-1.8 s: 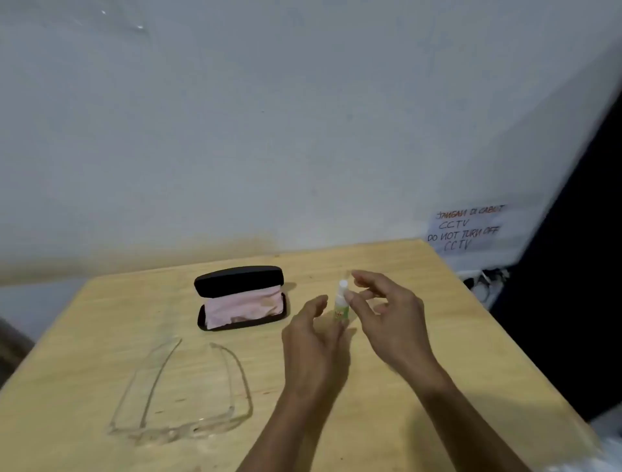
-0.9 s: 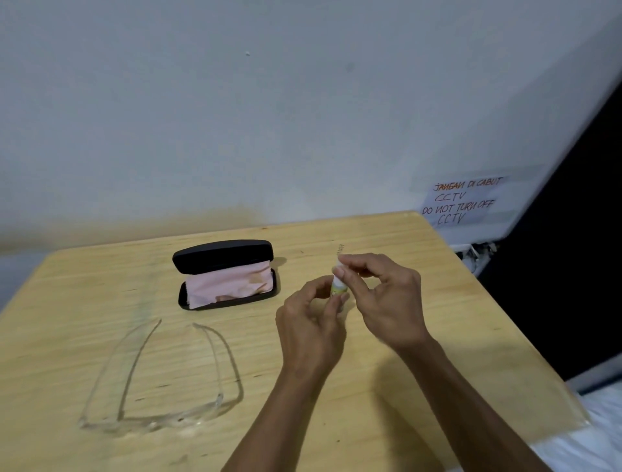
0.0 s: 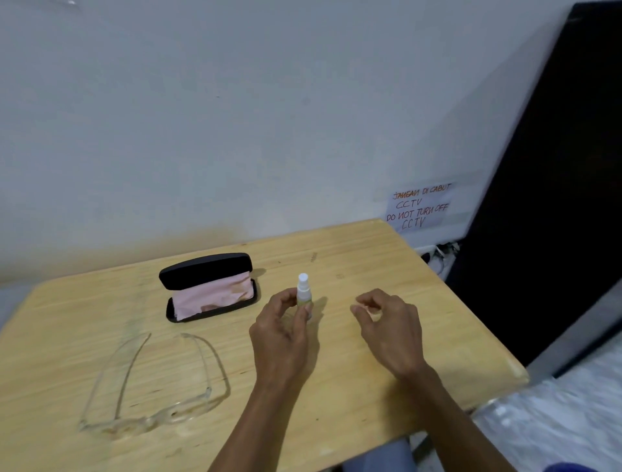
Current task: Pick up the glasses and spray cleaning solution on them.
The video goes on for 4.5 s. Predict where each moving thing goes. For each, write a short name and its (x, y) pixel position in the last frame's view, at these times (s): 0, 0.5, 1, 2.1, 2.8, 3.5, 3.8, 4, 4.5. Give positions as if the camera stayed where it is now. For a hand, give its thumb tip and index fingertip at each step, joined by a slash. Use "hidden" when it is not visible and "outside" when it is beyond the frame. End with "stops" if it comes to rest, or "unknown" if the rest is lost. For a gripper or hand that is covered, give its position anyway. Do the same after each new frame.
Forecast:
small spray bottle with green label: (304, 297) (310, 299) (303, 329) (248, 396) (220, 382) (204, 385) (204, 377) (192, 349) (163, 341)
clear-framed glasses: (151, 409) (151, 409) (151, 409) (167, 395) (128, 359) (127, 349) (128, 343) (130, 340) (130, 338)
left hand: (305, 306)/(302, 291) (312, 311)/(311, 297) (282, 351)/(269, 324) (158, 411)/(154, 406) (106, 369)/(119, 374) (109, 353)/(114, 354) (108, 348)/(109, 350) (110, 344)/(111, 348) (107, 342)/(111, 347)
right hand: (354, 308)/(357, 304) (323, 299)/(331, 272) (310, 302)/(310, 285) (233, 355)/(219, 336) (217, 346)/(200, 299) (198, 338)/(171, 306) (197, 324)/(175, 307) (172, 334)/(152, 298) (144, 313)/(121, 282)

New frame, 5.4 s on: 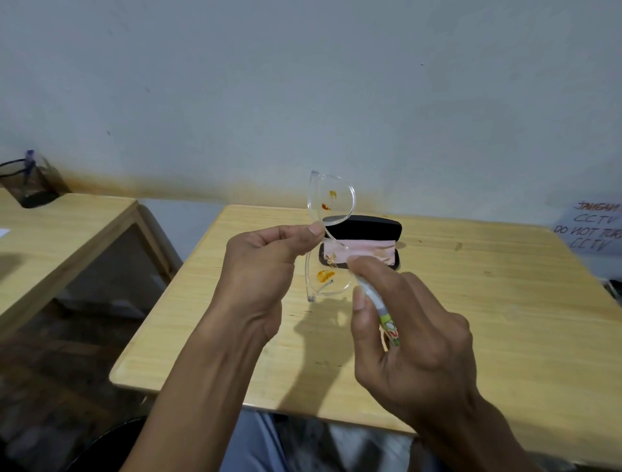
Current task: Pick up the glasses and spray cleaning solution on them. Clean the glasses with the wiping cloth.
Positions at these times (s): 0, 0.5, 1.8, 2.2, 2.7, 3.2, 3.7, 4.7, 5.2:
small spray bottle with green label: (381, 311) (406, 295) (392, 240) (415, 251) (448, 273) (478, 265) (480, 269) (480, 260) (480, 260)
clear-framed glasses: (327, 234) (320, 228) (328, 238) (322, 240) (326, 247) (336, 265) (336, 267) (317, 262) (318, 262)
pink wiping cloth: (360, 252) (360, 252) (360, 252) (360, 252) (360, 252) (360, 252) (360, 252) (360, 252) (371, 247)
left hand: (328, 228)/(323, 235) (317, 226)/(315, 231) (318, 243)/(318, 251) (316, 243)/(315, 249) (321, 246)/(320, 248) (329, 264)/(328, 266) (330, 266)/(330, 266) (314, 262)/(314, 265) (317, 261)/(316, 266)
right hand: (363, 292)/(354, 259) (401, 263)/(395, 248) (376, 206)/(364, 199) (410, 220)/(398, 196) (449, 255)/(465, 234) (473, 251)/(484, 243) (475, 255)/(487, 241) (386, 245)/(388, 242) (392, 230)/(393, 233)

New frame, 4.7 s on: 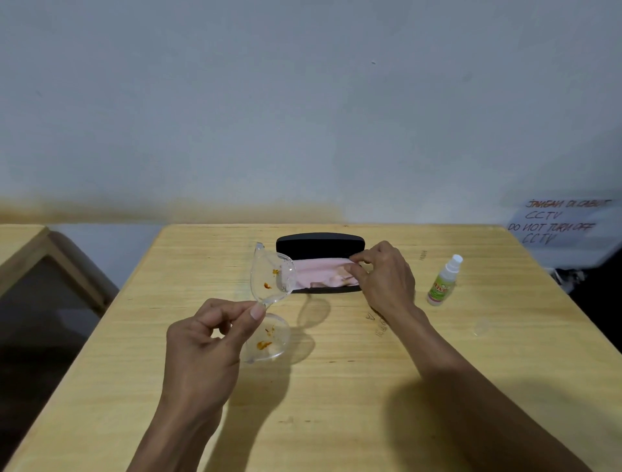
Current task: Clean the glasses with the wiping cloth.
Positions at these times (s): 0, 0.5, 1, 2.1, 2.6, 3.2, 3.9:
clear-framed glasses: (269, 307) (270, 308) (285, 321) (313, 342) (314, 338) (314, 338) (317, 324)
pink wiping cloth: (322, 273) (333, 274) (354, 286) (328, 312) (329, 307) (324, 314) (329, 302)
left hand: (264, 309)/(266, 311) (267, 310)/(267, 313) (280, 320)/(280, 327) (312, 324)/(319, 342) (313, 324)/(312, 343) (315, 325)/(313, 340) (313, 309)/(309, 332)
right hand: (349, 262)/(352, 258) (354, 250)/(356, 253) (363, 244)/(368, 249) (315, 295)/(316, 276) (322, 290)/(316, 280) (323, 299)/(325, 284) (320, 293)/(330, 278)

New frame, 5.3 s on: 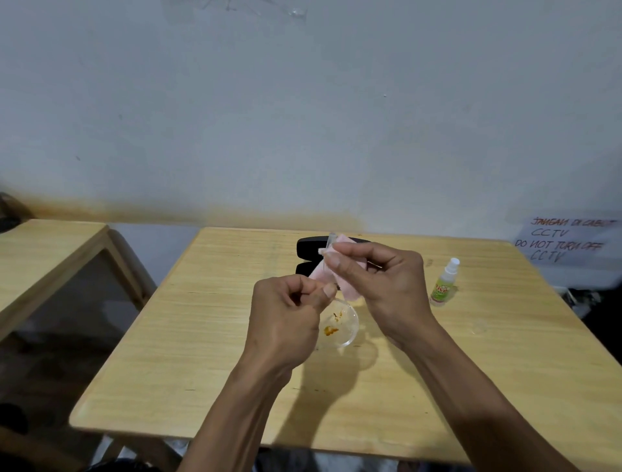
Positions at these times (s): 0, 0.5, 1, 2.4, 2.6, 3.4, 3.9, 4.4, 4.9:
clear-framed glasses: (337, 296) (343, 302) (340, 301) (337, 298) (334, 294) (317, 279) (321, 254) stops
pink wiping cloth: (340, 270) (348, 272) (345, 271) (347, 270) (341, 263) (358, 255) (338, 291) (336, 289) (330, 288)
left hand: (333, 283)/(328, 306) (343, 289)/(335, 307) (337, 287)/(334, 306) (336, 287)/(331, 306) (332, 280)/(326, 303) (310, 272)/(311, 286) (318, 254)/(320, 269) (318, 259)/(322, 260) (319, 255)/(321, 254)
right hand: (332, 260)/(336, 249) (346, 256)/(350, 247) (343, 249)/(349, 242) (342, 253)/(351, 248) (324, 268)/(337, 258) (366, 242)/(373, 240) (326, 282)/(336, 275) (324, 276)/(331, 269) (322, 279)/(326, 270)

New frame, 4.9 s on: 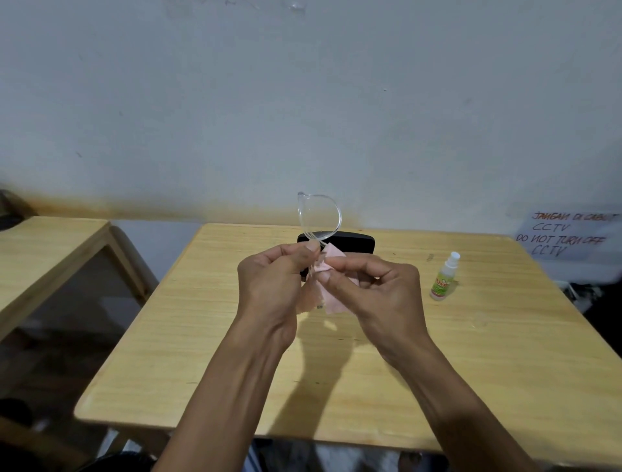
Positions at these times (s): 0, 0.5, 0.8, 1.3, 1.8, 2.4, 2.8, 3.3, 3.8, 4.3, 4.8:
clear-framed glasses: (320, 245) (317, 243) (320, 242) (321, 243) (317, 240) (317, 238) (322, 243) (322, 242) (326, 240) (325, 237) (333, 237)
pink wiping cloth: (330, 281) (332, 282) (335, 282) (336, 281) (334, 281) (334, 281) (333, 281) (334, 279) (338, 282) (334, 273) (343, 276)
left hand: (320, 249)/(321, 248) (318, 250)/(320, 246) (322, 252)/(324, 249) (325, 244)/(325, 249) (319, 239)/(319, 244) (320, 236)/(318, 244) (322, 243)/(324, 248) (324, 244)/(324, 248) (328, 237)/(322, 256) (324, 235)/(321, 248) (334, 240)/(331, 251)
right hand: (323, 273)/(326, 264) (319, 273)/(321, 274) (324, 264)/(331, 259) (337, 254)/(334, 261) (334, 267)/(340, 262) (333, 274)/(340, 267) (323, 282)/(328, 274) (321, 276)/(325, 269) (334, 269)/(338, 259) (321, 278)/(329, 270) (331, 262)/(335, 253)

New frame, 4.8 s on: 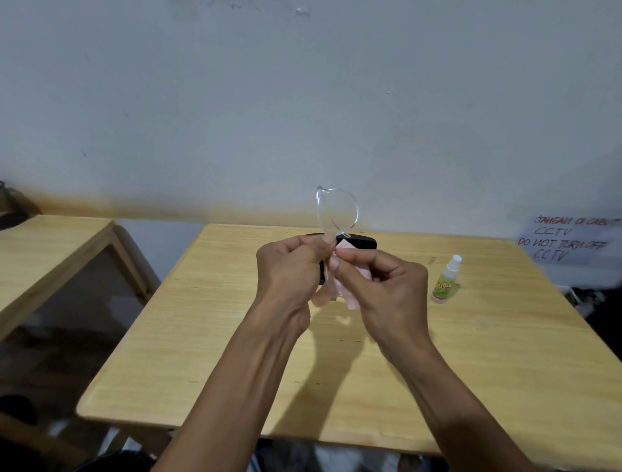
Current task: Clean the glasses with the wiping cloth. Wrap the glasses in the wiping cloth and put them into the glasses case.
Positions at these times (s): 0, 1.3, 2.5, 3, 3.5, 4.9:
clear-framed glasses: (336, 238) (320, 240) (323, 244) (315, 249) (284, 294) (262, 333)
pink wiping cloth: (345, 277) (333, 281) (338, 278) (348, 293) (372, 297) (391, 338)
left hand: (337, 241)/(334, 252) (320, 237)/(314, 249) (323, 243)/(318, 257) (313, 246)/(307, 259) (282, 281)/(277, 295) (386, 337)/(383, 333)
right hand: (334, 263)/(338, 254) (323, 282)/(332, 274) (334, 261)/(345, 256) (358, 279)/(363, 265) (392, 277)/(395, 265) (395, 323)/(390, 315)

